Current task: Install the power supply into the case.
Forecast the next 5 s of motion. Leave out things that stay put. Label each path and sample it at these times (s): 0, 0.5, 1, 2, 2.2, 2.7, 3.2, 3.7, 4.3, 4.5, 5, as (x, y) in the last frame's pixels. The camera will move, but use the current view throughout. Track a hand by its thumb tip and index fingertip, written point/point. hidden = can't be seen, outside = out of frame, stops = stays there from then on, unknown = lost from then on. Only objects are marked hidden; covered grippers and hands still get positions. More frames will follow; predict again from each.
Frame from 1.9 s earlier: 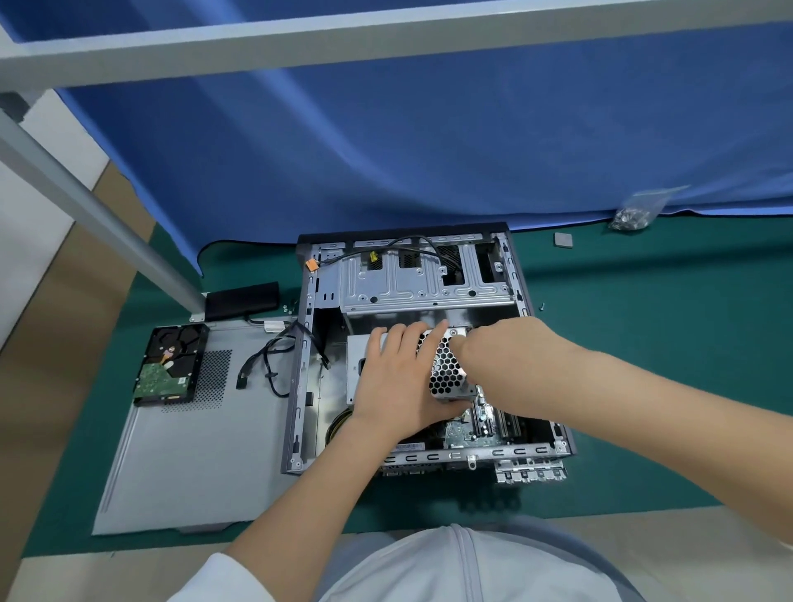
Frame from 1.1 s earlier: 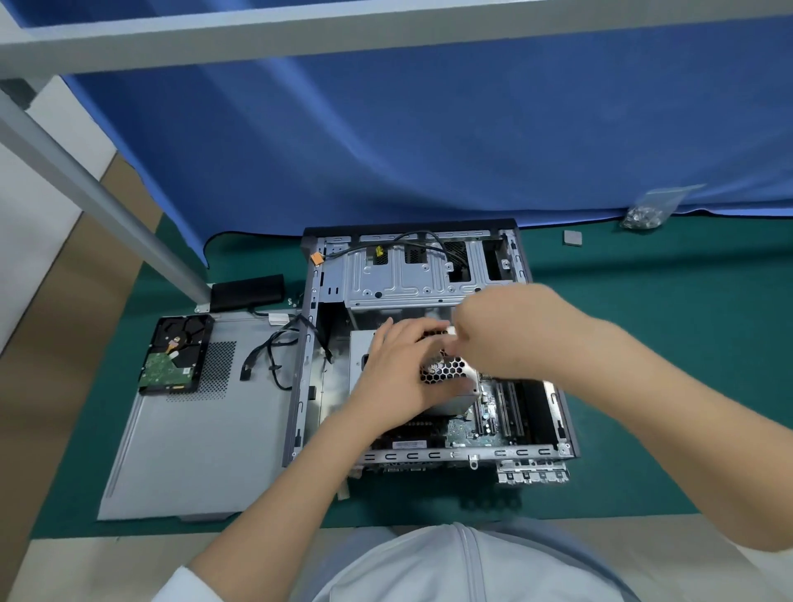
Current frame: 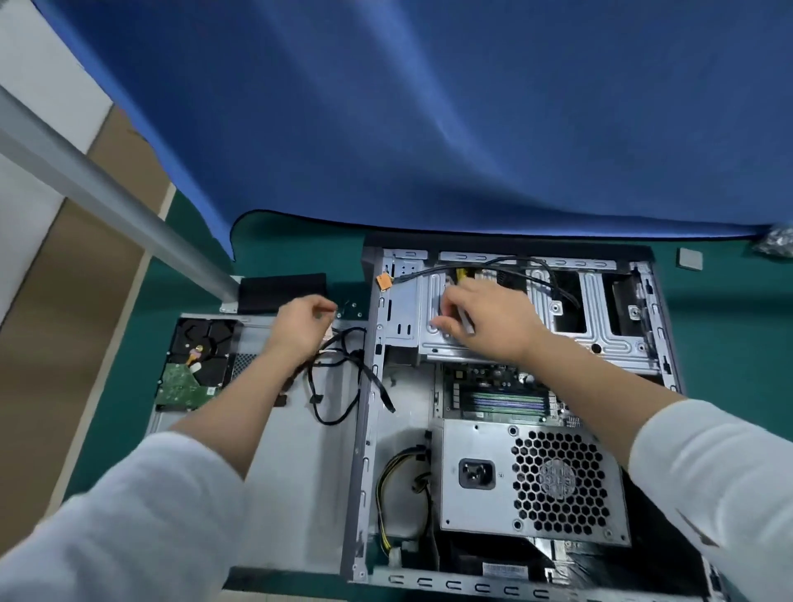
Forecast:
slim gray screwdriver: (465, 318) (460, 309) (460, 310) (620, 431) (659, 467) (655, 492) (661, 500) (646, 476) (611, 470) (595, 453) (556, 426)
small silver screw: hidden hidden hidden (529, 392) (548, 417) (547, 455) (553, 461) (543, 453) (531, 462) (524, 443) hidden
left hand: (330, 313)/(335, 307) (337, 309)/(342, 310) (336, 307)/(342, 309) (528, 388)/(523, 381) (553, 432)/(530, 405) (538, 460)/(551, 460) (547, 465)/(557, 465) (534, 455)/(549, 466) (517, 453)/(549, 461) (519, 445)/(535, 435) (527, 425)/(520, 413)
right hand: (431, 320)/(447, 316) (428, 314)/(445, 309) (428, 312)/(444, 309) (587, 416)/(593, 428) (636, 468)/(632, 461) (632, 488)/(632, 491) (640, 498)/(637, 496) (608, 474)/(621, 474) (580, 470)/(593, 484) (566, 459)/(570, 457) (551, 416)/(529, 410)

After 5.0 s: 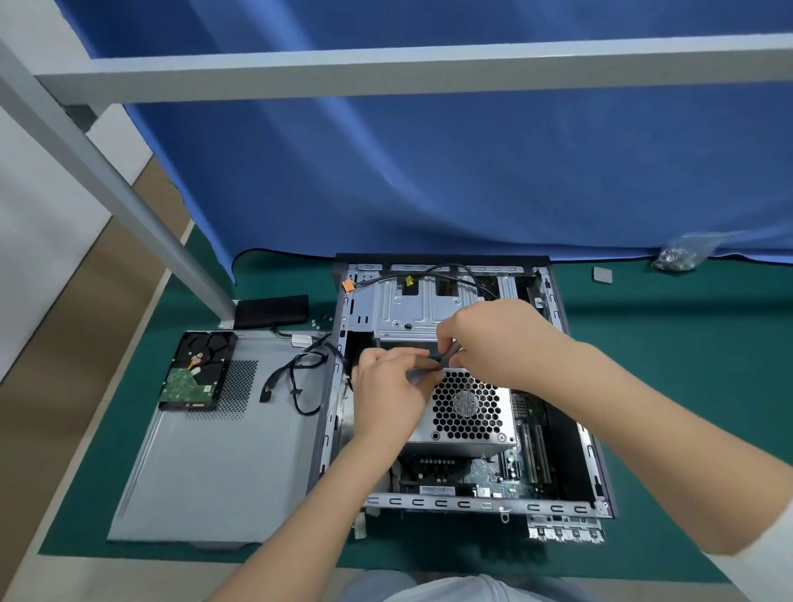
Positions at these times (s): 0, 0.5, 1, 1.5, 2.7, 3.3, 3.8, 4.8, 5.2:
left hand: (442, 365)/(438, 359) (442, 367)/(437, 363) (448, 370)/(435, 374) (447, 370)/(435, 373) (448, 370)/(433, 372) (448, 369)/(433, 368) (447, 370)/(433, 382) (446, 372)/(426, 387) (440, 372)/(423, 382)
right hand: (446, 343)/(434, 344) (457, 340)/(436, 351) (434, 348)/(459, 347) (448, 345)/(446, 350) (437, 346)/(452, 341) (434, 352)/(447, 341) (434, 348)/(451, 344) (443, 351)/(440, 350) (421, 350)/(432, 342)

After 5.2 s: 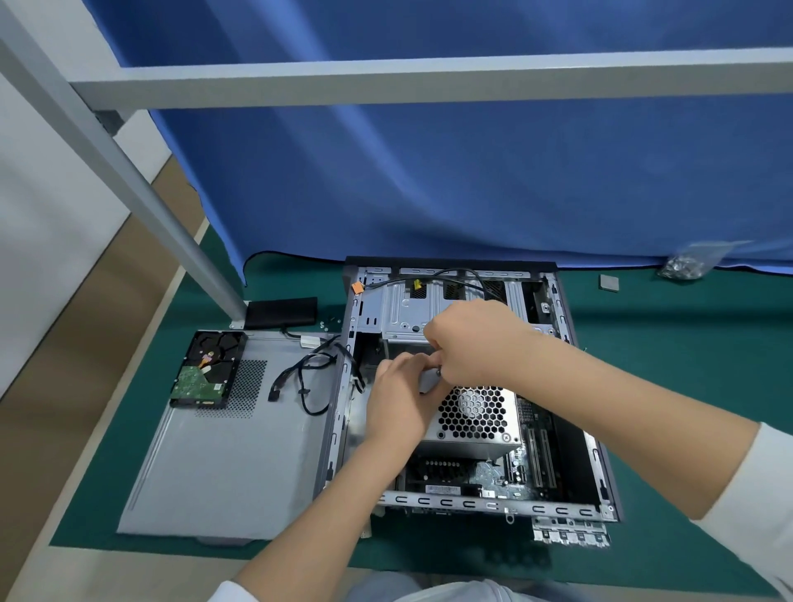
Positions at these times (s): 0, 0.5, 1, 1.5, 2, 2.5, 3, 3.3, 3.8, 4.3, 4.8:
slim gray screwdriver: hidden (449, 321) (422, 309) (416, 306) (418, 309) (420, 310) (421, 294) (466, 293) (502, 340) (510, 361) (486, 380)
small silver screw: hidden hidden hidden hidden hidden hidden (330, 303) (395, 311) (446, 352) (455, 377) (454, 402)
left hand: (447, 373)/(431, 382) (428, 351)/(440, 345) (348, 335)/(344, 317) (326, 318)/(325, 314) (325, 321)/(320, 315) (321, 322)/(322, 321) (330, 305)/(331, 286) (389, 318)/(398, 310) (442, 357)/(442, 349) (455, 385)/(455, 374) (448, 406)/(461, 401)
right hand: (430, 350)/(440, 343) (426, 327)/(444, 328) (404, 307)/(404, 315) (413, 317)/(415, 314) (415, 315)/(419, 311) (423, 312)/(420, 315) (394, 287)/(411, 298) (449, 266)/(422, 292) (477, 342)/(477, 344) (482, 371)/(488, 365) (462, 371)/(474, 381)

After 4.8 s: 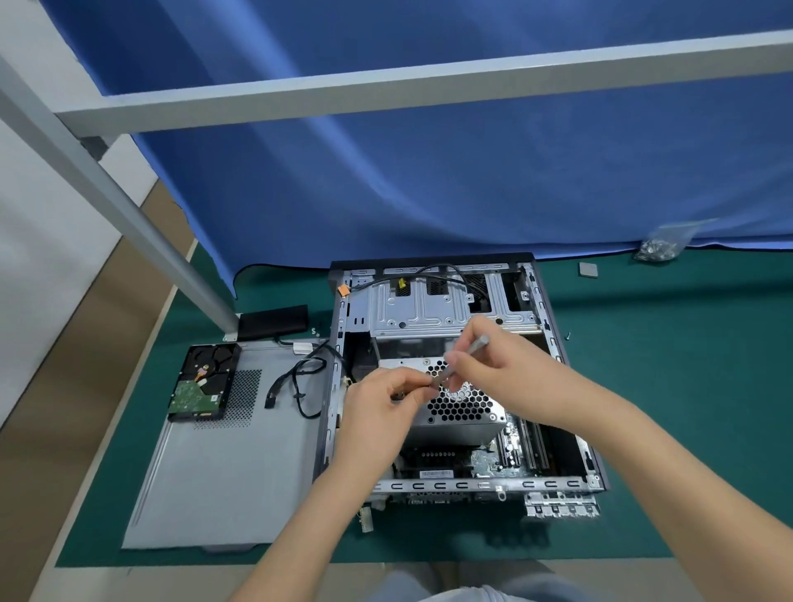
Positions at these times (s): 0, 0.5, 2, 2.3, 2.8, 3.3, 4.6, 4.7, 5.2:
slim gray screwdriver: (462, 359) (440, 392) hidden hidden hidden hidden hidden hidden (447, 360)
small silver screw: (436, 385) (434, 407) hidden hidden hidden hidden hidden hidden (431, 420)
left hand: (432, 390)/(443, 383) (436, 412)/(432, 416) (457, 431)/(425, 339) stops
right hand: (439, 353)/(451, 361) (428, 398)/(430, 400) (445, 387)/(434, 374) (420, 390)/(447, 386) (428, 397)/(441, 395) (437, 385)/(441, 384) (432, 396)/(454, 399) (436, 396)/(452, 396) (444, 346)/(472, 364)

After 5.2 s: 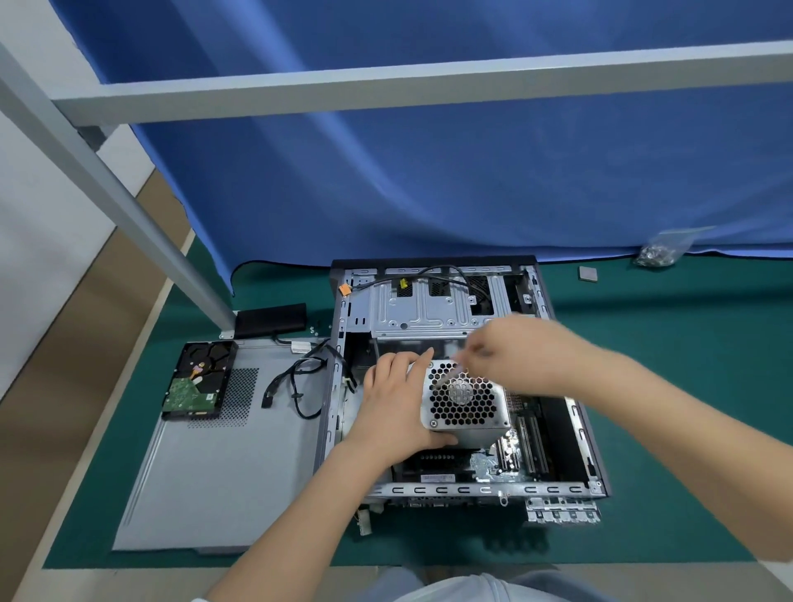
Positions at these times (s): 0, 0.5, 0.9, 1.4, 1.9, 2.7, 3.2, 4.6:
silver power supply unit: (444, 401) (444, 401) (444, 401) (455, 392) (470, 395) (463, 392) (451, 345) (475, 287)
slim gray screwdriver: (461, 366) (463, 322) (449, 326) (449, 326) (449, 326) (449, 326) hidden hidden
black SATA cable: (301, 374) (301, 374) (301, 374) (301, 374) (295, 369) (283, 377) hidden (306, 362)
left hand: (461, 435)/(428, 343) (458, 436)/(426, 343) (458, 441)/(427, 341) (415, 429)/(394, 343) (348, 380)/(364, 362) (365, 340)/(358, 316) (412, 320)/(423, 350) (389, 235)/(409, 240)
right hand: (450, 349)/(478, 368) (458, 323)/(463, 327) (458, 317)/(452, 313) (459, 430)/(438, 340) (481, 434)/(455, 347) (463, 434)/(451, 342) (470, 393)/(445, 293) (525, 222)/(484, 252)

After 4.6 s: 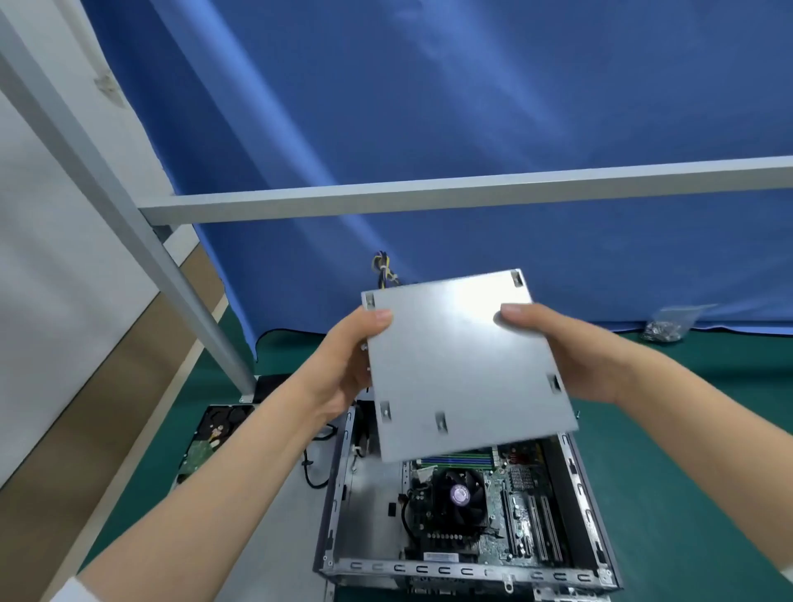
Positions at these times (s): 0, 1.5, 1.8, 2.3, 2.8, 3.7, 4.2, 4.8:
silver power supply unit: (466, 364) (456, 450) (455, 449) (453, 453) (453, 453) (455, 453) (451, 454) (487, 459)
black cable with white connector: (406, 515) (406, 515) (406, 515) (406, 515) (406, 515) (406, 515) (406, 515) (407, 491)
left hand: (390, 321)/(411, 321) (438, 422)/(438, 413) (446, 445)/(428, 385) (430, 402)/(438, 391) (443, 427)/(428, 375) (457, 476)/(406, 378) (439, 484)/(397, 373) (401, 491)/(403, 480)
right hand: (500, 313)/(471, 334) (440, 487)/(435, 397) (442, 483)/(423, 401) (450, 431)/(438, 405) (453, 419)/(433, 393) (447, 433)/(428, 406) (450, 489)/(408, 408) (477, 472)/(469, 400)

